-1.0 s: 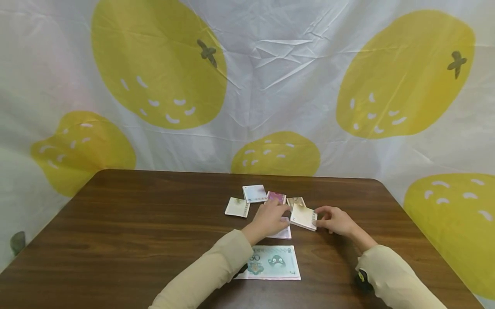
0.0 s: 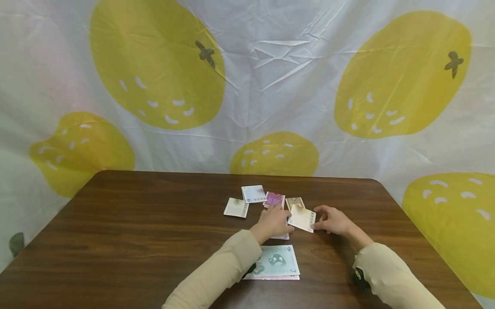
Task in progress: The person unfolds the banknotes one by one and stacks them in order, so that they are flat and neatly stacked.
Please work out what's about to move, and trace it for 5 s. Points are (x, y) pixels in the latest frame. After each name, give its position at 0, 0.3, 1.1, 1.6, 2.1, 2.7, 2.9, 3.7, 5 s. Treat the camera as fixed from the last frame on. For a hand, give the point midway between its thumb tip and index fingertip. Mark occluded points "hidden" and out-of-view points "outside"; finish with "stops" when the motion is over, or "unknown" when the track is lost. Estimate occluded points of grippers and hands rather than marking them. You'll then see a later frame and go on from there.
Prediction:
beige 20 banknote: (302, 219) (303, 221) (302, 223) (302, 219) (303, 215) (301, 210) (299, 207) (284, 194) (278, 215)
left hand: (292, 219) (293, 222) (291, 222) (289, 214) (289, 211) (289, 208) (287, 205) (276, 202) (271, 200)
right hand: (312, 215) (313, 216) (314, 216) (312, 209) (312, 202) (307, 200) (305, 201) (297, 202) (291, 212)

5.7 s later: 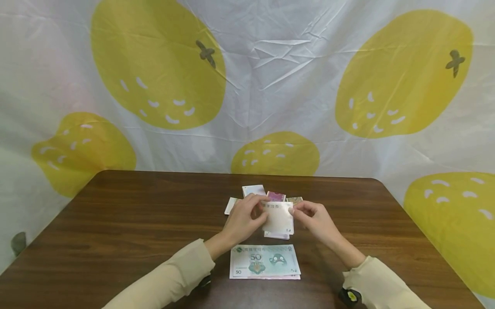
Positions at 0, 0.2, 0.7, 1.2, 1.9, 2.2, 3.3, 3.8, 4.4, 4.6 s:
beige 20 banknote: (278, 218) (279, 219) (279, 219) (280, 221) (276, 224) (271, 226) (269, 236) (267, 246) (265, 257) (265, 258)
left hand: (270, 204) (271, 205) (271, 206) (271, 208) (261, 209) (260, 207) (246, 221) (244, 229) (244, 238) (244, 238)
right hand: (292, 209) (290, 208) (288, 209) (289, 209) (292, 208) (293, 207) (298, 222) (296, 233) (293, 243) (293, 243)

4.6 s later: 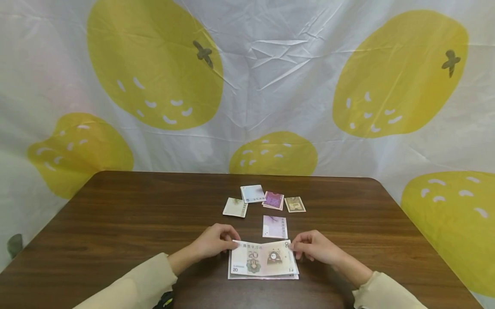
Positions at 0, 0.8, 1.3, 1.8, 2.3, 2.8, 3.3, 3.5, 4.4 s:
left hand: (242, 239) (242, 241) (241, 243) (241, 243) (241, 237) (241, 220) (241, 204) (241, 199) (246, 193)
right hand: (291, 243) (291, 245) (292, 248) (292, 249) (292, 244) (289, 225) (288, 208) (287, 203) (275, 192)

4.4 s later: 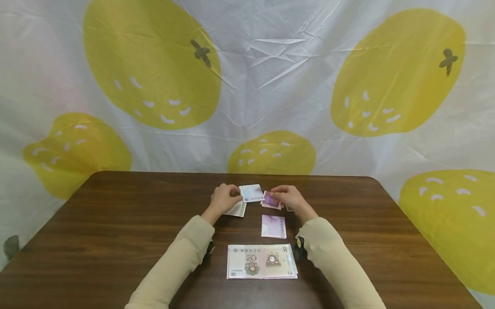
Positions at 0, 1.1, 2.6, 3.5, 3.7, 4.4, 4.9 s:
pale blue 10 banknote: (251, 193) (251, 193) (252, 191) (256, 187) (258, 187) (263, 190) (266, 193)
left hand: (244, 192) (246, 194) (246, 196) (249, 188) (249, 188) (255, 185) (258, 193)
right hand: (274, 192) (264, 192) (263, 190) (269, 186) (271, 186) (274, 188) (276, 188)

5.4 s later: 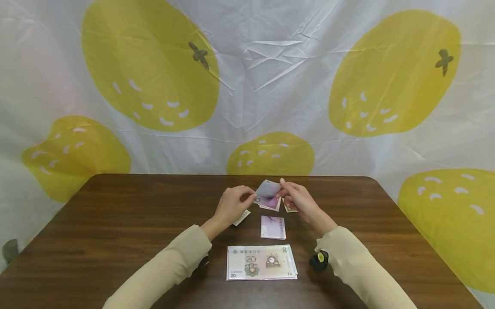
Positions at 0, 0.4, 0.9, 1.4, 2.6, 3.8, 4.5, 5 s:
pale blue 10 banknote: (266, 191) (266, 197) (263, 201) (263, 201) (263, 202) (271, 196) (269, 205) (268, 212)
left hand: (259, 194) (259, 198) (257, 202) (257, 203) (256, 204) (254, 207) (249, 198) (247, 203)
right hand: (280, 184) (278, 192) (273, 196) (270, 203) (269, 204) (286, 198) (292, 195) (293, 200)

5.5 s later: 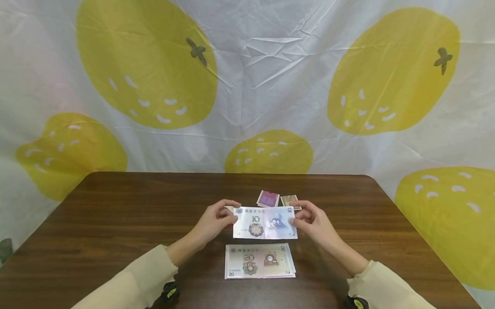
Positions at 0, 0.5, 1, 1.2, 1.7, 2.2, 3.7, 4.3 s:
pale blue 10 banknote: (265, 222) (264, 239) (262, 254) (261, 258) stops
left hand: (243, 209) (241, 224) (241, 239) (240, 242) (239, 243) (238, 243) (247, 223) (259, 219)
right hand: (291, 209) (289, 225) (286, 237) (286, 240) (285, 243) (284, 244) (287, 227) (285, 218)

